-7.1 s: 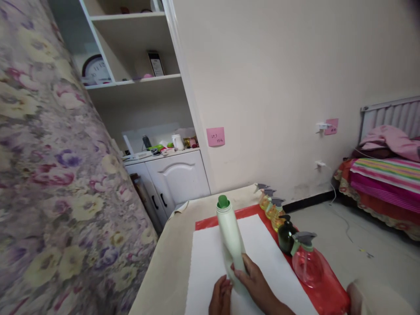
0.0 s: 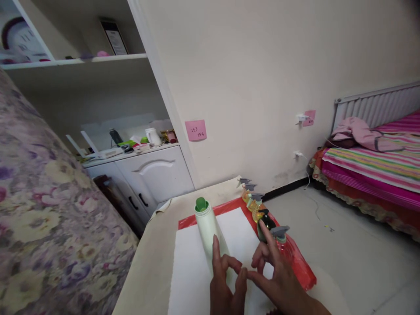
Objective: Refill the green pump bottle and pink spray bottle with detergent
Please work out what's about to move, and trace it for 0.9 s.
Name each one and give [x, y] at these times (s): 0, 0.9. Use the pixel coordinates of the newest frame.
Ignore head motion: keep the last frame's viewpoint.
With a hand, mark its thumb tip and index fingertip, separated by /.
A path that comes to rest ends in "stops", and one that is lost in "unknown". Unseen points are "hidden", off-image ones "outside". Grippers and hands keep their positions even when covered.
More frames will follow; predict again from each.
left hand: [237, 265]/[212, 239] [245, 258]/[212, 232]
right hand: [251, 267]/[263, 222] [260, 256]/[267, 216]

